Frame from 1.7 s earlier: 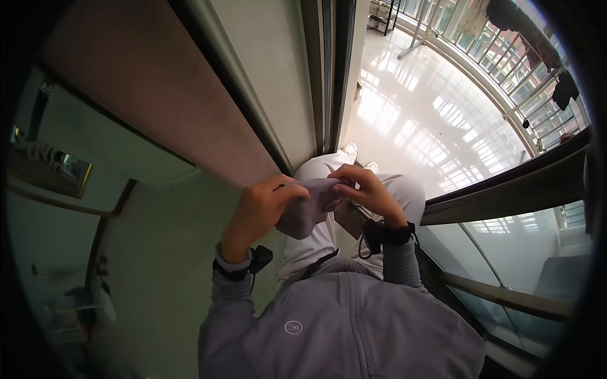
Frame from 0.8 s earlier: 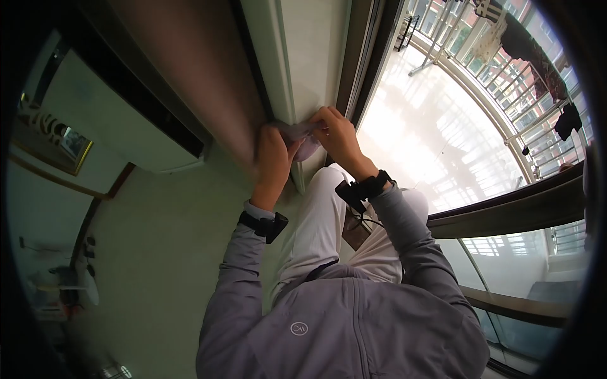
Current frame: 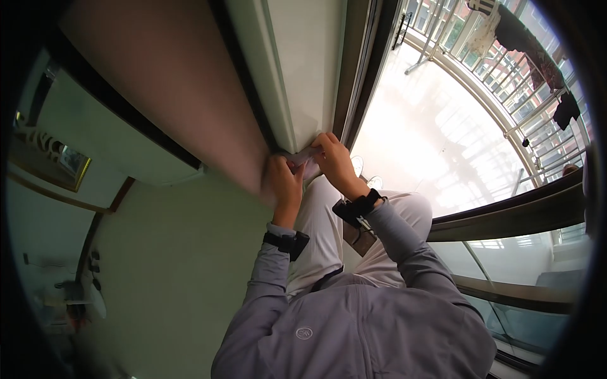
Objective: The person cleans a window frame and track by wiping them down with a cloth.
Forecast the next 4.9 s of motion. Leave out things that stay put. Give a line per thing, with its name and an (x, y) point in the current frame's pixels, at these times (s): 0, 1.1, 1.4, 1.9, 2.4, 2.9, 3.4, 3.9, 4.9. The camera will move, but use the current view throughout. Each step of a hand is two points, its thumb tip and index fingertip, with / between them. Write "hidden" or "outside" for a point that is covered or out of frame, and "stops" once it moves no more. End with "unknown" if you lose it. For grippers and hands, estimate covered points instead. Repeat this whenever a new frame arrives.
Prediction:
purple-gray cleaning cloth: (303, 163) (364, 53) (352, 90) (368, 42) (374, 93) (388, 58) outside (381, 83) (380, 89)
left hand: (304, 162)/(290, 164) (362, 82)/(340, 49) (350, 122)/(340, 98) (357, 65)/(344, 56) (382, 127)/(376, 98) (389, 103)/(395, 69) (415, 20)/outside (372, 118)/(385, 92) (376, 132)/(379, 98)
right hand: (317, 153)/(316, 144) (378, 64)/(397, 35) (347, 112)/(361, 85) (366, 73)/(384, 36) (376, 110)/(384, 85) (380, 73)/(388, 52) outside (372, 97)/(376, 82) (380, 99)/(387, 80)

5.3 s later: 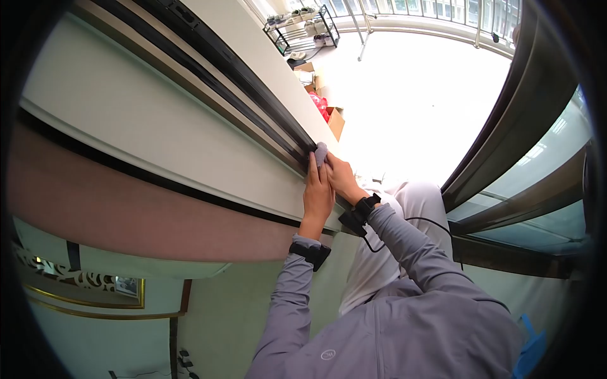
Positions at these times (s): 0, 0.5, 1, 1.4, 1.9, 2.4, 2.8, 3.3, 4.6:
purple-gray cleaning cloth: (321, 153) (274, 147) (261, 146) (306, 179) (299, 219) (327, 262) (315, 272) (220, 208) (259, 211)
left hand: (332, 180)/(320, 157) (299, 182)/(273, 166) (300, 172)/(268, 155) (329, 197)/(309, 179) (299, 227)/(292, 219) (309, 270)/(310, 264) (294, 277)/(296, 269) (228, 203)/(201, 208) (266, 214)/(245, 215)
right hand: (321, 161)/(320, 150) (277, 166)/(268, 144) (270, 161)/(261, 139) (309, 182)/(308, 172) (300, 218)/(292, 190) (329, 249)/(315, 235) (320, 248)/(312, 241) (229, 192)/(223, 181) (267, 198)/(264, 189)

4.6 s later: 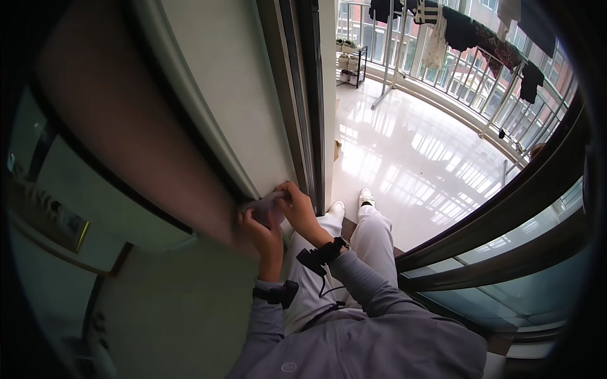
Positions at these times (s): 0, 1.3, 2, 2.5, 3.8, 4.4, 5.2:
purple-gray cleaning cloth: (266, 208) (285, 200) (276, 201) (257, 154) (259, 209) (245, 166) (276, 226)
left hand: (271, 213)/(250, 206) (294, 226)/(283, 212) (279, 219)/(270, 205) (242, 199)/(225, 179) (273, 223)/(262, 212) (239, 190)/(229, 175) (267, 228)/(263, 226)
right hand: (278, 199)/(280, 190) (285, 198)/(289, 192) (286, 188)/(288, 176) (238, 189)/(244, 157) (258, 217)/(242, 205) (260, 190)/(239, 184) (282, 227)/(290, 220)

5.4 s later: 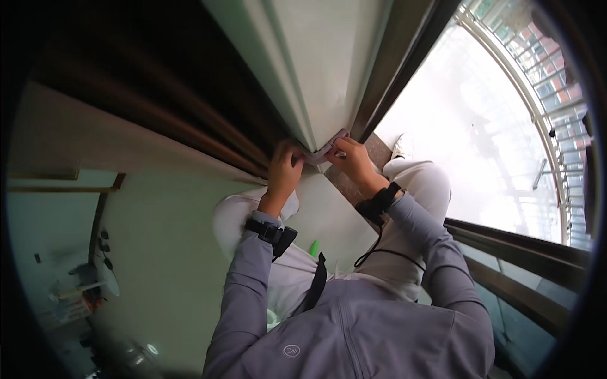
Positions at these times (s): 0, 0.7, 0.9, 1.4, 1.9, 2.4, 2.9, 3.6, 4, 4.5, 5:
purple-gray cleaning cloth: (318, 154) (322, 149) (324, 150) (323, 151) (320, 158) (319, 161) (325, 159) (323, 148) (329, 147) (324, 150) (332, 151)
left hand: (301, 155)/(297, 150) (295, 150)/(292, 143) (296, 151)/(295, 148) (302, 152)/(298, 143) (304, 163)/(304, 159) (313, 170)/(308, 166) (311, 165)/(308, 165) (311, 159)/(304, 157) (313, 161)/(306, 158) (313, 158)/(304, 158) (332, 161)/(325, 150)
right hand: (325, 159)/(332, 152) (327, 151)/(332, 153) (327, 152)/(333, 153) (326, 158)/(330, 157) (323, 164)/(323, 164) (323, 164)/(322, 165) (328, 157)/(330, 157) (331, 151)/(331, 149) (325, 158)/(325, 158) (328, 150)/(331, 153) (336, 143)/(339, 143)

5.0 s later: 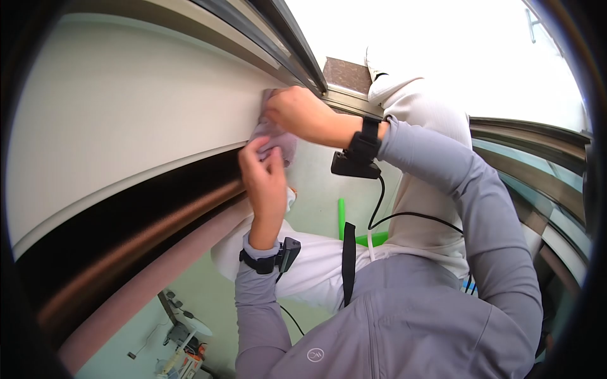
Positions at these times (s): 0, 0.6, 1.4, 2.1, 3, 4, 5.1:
purple-gray cleaning cloth: (273, 133) (284, 109) (287, 102) (277, 64) (265, 63) (281, 71) (293, 71)
left hand: (278, 148)/(263, 140) (314, 133)/(294, 106) (303, 120)/(294, 105) (289, 97)/(254, 67) (301, 110)/(250, 81) (301, 112)/(277, 82) (303, 114)/(294, 82)
right hand: (274, 118)/(279, 116) (290, 114)/(291, 113) (286, 101)/(294, 105) (285, 44)/(291, 43) (273, 84)/(277, 57) (285, 80)/(285, 66) (300, 77)/(291, 60)

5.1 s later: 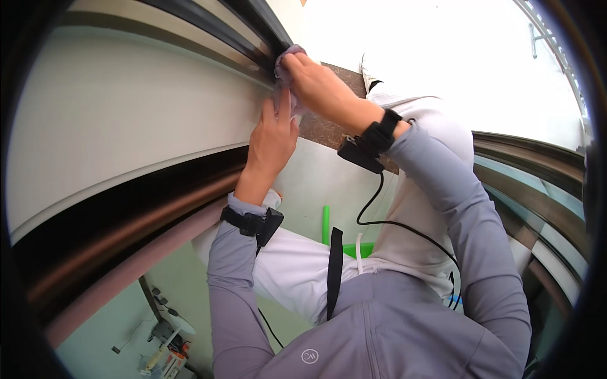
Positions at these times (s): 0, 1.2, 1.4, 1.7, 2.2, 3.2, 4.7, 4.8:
purple-gray cleaning cloth: (285, 76) (291, 68) (291, 70) (296, 83) (282, 75) (291, 98) (214, 153) (219, 150)
left hand: (293, 119)/(286, 87) (320, 112)/(297, 77) (322, 112)/(300, 79) (319, 113)/(298, 85) (287, 111)/(277, 81) (293, 125)/(289, 106) (194, 154)/(184, 149) (196, 151)/(184, 144)
right hand: (292, 83)/(284, 65) (295, 72)/(292, 43) (298, 75)/(294, 48) (303, 81)/(299, 59) (287, 75)/(296, 53) (290, 101)/(289, 105) (231, 136)/(225, 123) (240, 131)/(236, 121)

